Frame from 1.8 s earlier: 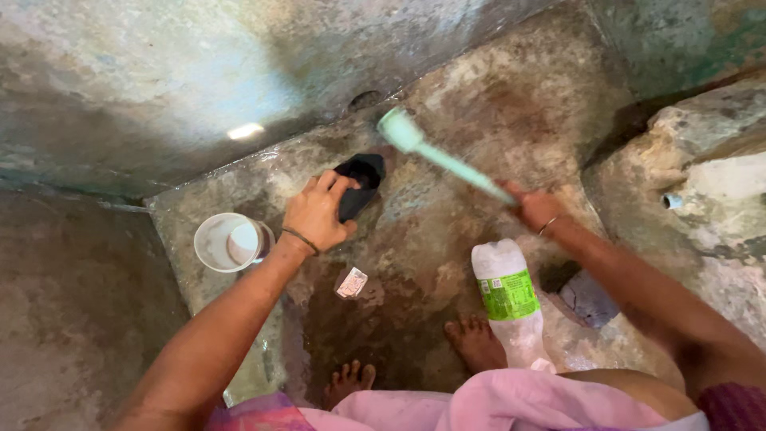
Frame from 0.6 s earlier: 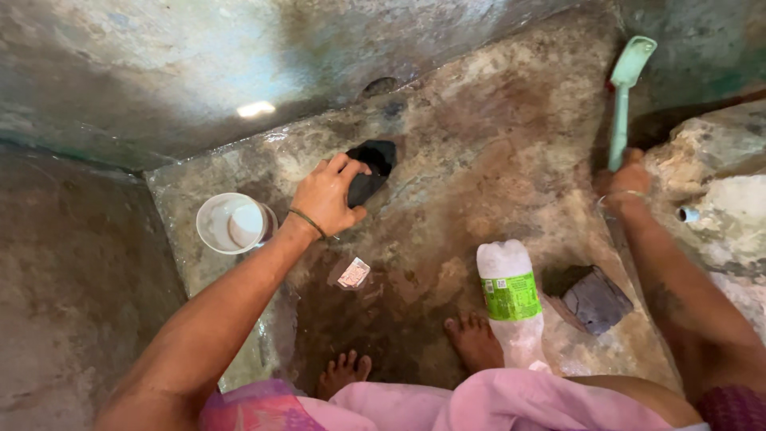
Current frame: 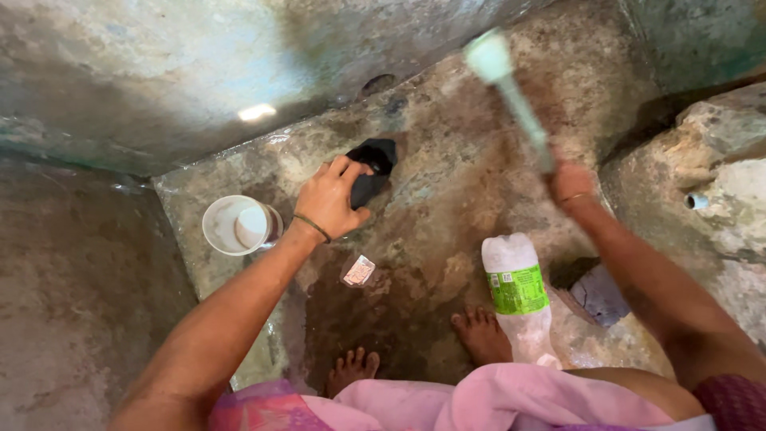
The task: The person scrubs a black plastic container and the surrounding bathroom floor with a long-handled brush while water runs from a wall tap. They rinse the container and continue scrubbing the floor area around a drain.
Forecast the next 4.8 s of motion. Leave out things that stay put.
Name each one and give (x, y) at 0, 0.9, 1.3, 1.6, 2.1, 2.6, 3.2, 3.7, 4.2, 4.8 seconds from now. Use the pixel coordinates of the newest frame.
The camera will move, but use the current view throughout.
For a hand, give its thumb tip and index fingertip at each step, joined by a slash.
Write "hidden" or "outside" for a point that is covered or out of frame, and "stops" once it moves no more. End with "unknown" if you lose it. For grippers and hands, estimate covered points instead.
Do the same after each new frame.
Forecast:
mint green long-handled brush: (512, 98) (583, 124) (456, 198) (582, 123) (406, 206) (465, 158) (503, 147) (419, 192) (406, 182) (486, 156)
black plastic container: (370, 169) (375, 167) (372, 166) (374, 173) (352, 285) (350, 291) (312, 282) (285, 266) (275, 251) (272, 245)
small white plastic tub: (238, 225) (238, 225) (238, 225) (238, 225) (238, 225) (238, 225) (238, 225) (221, 232) (215, 220) (215, 220)
left hand: (364, 209)/(367, 173) (369, 207)/(373, 171) (367, 204)/(370, 170) (369, 215)/(370, 177) (334, 337)/(337, 292) (345, 337)/(339, 294) (318, 303)/(292, 274) (291, 282)/(258, 259) (286, 275)/(256, 244) (292, 272)/(261, 243)
right hand: (541, 173)/(552, 142) (578, 201)/(596, 175) (513, 267)/(510, 235) (585, 201)/(605, 175) (482, 251)/(468, 220) (485, 226)/(487, 206) (531, 223)/(539, 194) (475, 248)/(473, 221) (456, 244)/(452, 217) (496, 224)/(504, 195)

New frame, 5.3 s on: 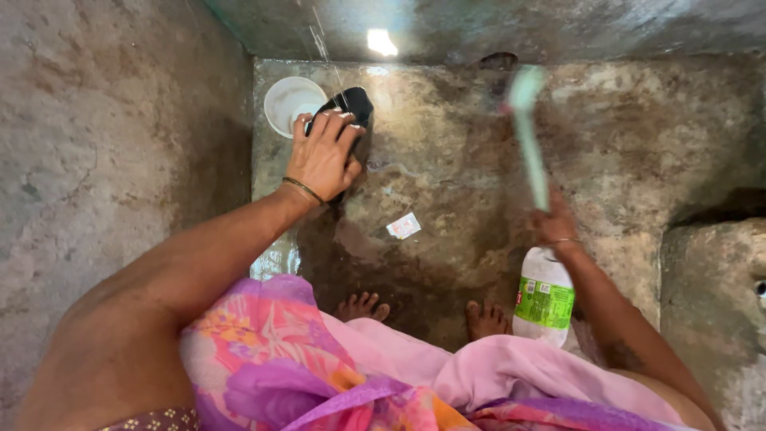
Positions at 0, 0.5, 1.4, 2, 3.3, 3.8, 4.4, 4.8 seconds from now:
mint green long-handled brush: (529, 138) (439, 145) (439, 183) (468, 207) (650, 179) (473, 179) (468, 152) (633, 153)
black plastic container: (346, 132) (354, 130) (356, 127) (362, 124) (367, 125) stops
left hand: (352, 162)/(357, 130) (356, 170)/(361, 147) (355, 167)/(360, 150) stops
right hand: (536, 211)/(547, 184) (476, 222)/(477, 188) (481, 255)/(482, 222) (501, 296)/(509, 258) (594, 246)/(632, 225) (507, 259)/(513, 221) (489, 231)/(497, 205) (598, 227)/(627, 206)

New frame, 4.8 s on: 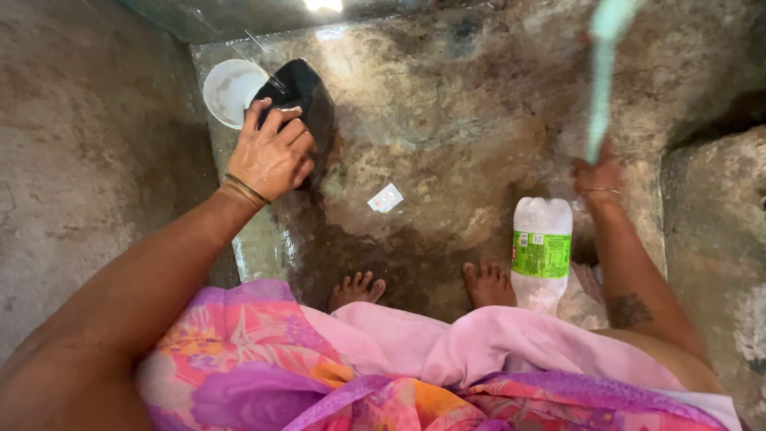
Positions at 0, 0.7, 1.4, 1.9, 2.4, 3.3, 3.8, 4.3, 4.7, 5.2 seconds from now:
mint green long-handled brush: (601, 74) (517, 97) (443, 148) (512, 137) (600, 98) (636, 63) (477, 88) (453, 96) (578, 70) (412, 121)
right hand: (577, 162)/(604, 133) (532, 177)/(541, 157) (495, 225)/(495, 185) (525, 219)/(544, 190) (588, 181)/(613, 161) (574, 148)/(622, 115) (523, 171)/(525, 135) (488, 180)/(488, 160) (574, 158)/(592, 123) (471, 191)/(459, 156)

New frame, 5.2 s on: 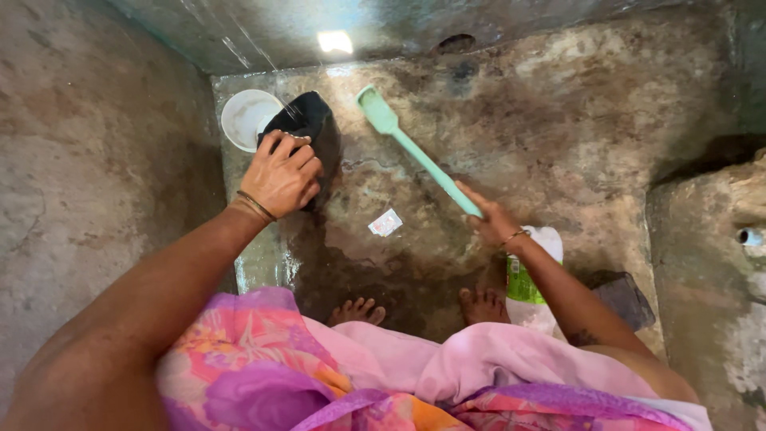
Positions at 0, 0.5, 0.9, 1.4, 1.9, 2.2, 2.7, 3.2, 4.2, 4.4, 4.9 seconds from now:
mint green long-handled brush: (415, 151) (586, 110) (435, 143) (511, 121) (576, 110) (513, 119) (554, 114) (429, 139) (438, 155) (580, 116) (444, 151)
right hand: (471, 219)/(459, 185) (551, 192)/(584, 160) (484, 211)/(480, 175) (507, 201)/(524, 176) (569, 193)/(590, 165) (517, 200)/(526, 190) (563, 195)/(577, 171) (479, 216)/(477, 186) (496, 215)/(495, 196) (579, 194)/(596, 177) (484, 223)/(488, 202)

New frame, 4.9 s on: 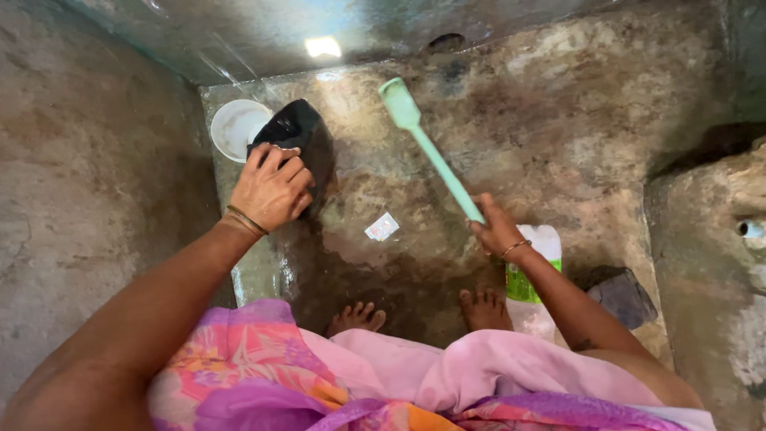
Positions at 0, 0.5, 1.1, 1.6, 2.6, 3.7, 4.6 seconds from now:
mint green long-handled brush: (431, 151) (606, 118) (475, 141) (469, 137) (405, 178) (569, 148) (603, 124)
right hand: (474, 222)/(477, 201) (564, 194)/(588, 177) (516, 216)/(521, 189) (484, 212)/(497, 185) (458, 239)/(453, 208) (568, 229)/(587, 205) (586, 205)/(605, 187)

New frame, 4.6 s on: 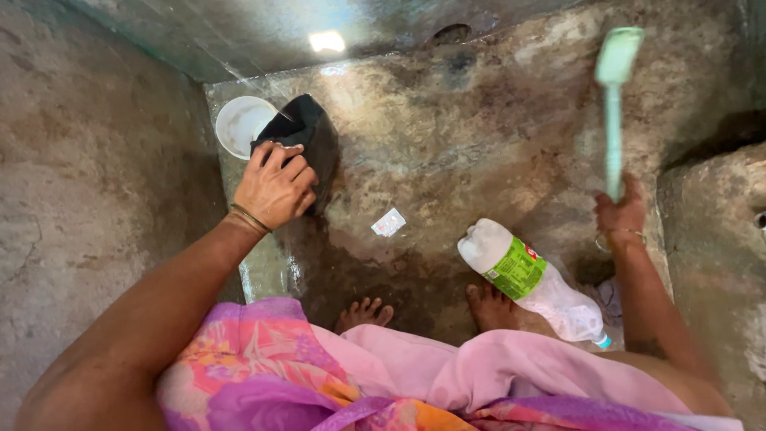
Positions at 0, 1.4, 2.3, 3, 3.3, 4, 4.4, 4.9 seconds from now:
mint green long-handled brush: (614, 113) (455, 139) (544, 114) (474, 151) (665, 118) (596, 100) (432, 135) (648, 108)
right hand: (595, 197)/(616, 178) (511, 207)/(507, 176) (561, 194)/(569, 173) (530, 222)/(531, 193) (604, 187)/(650, 165) (590, 183)/(608, 151) (479, 214)/(479, 177) (607, 192)/(643, 161)

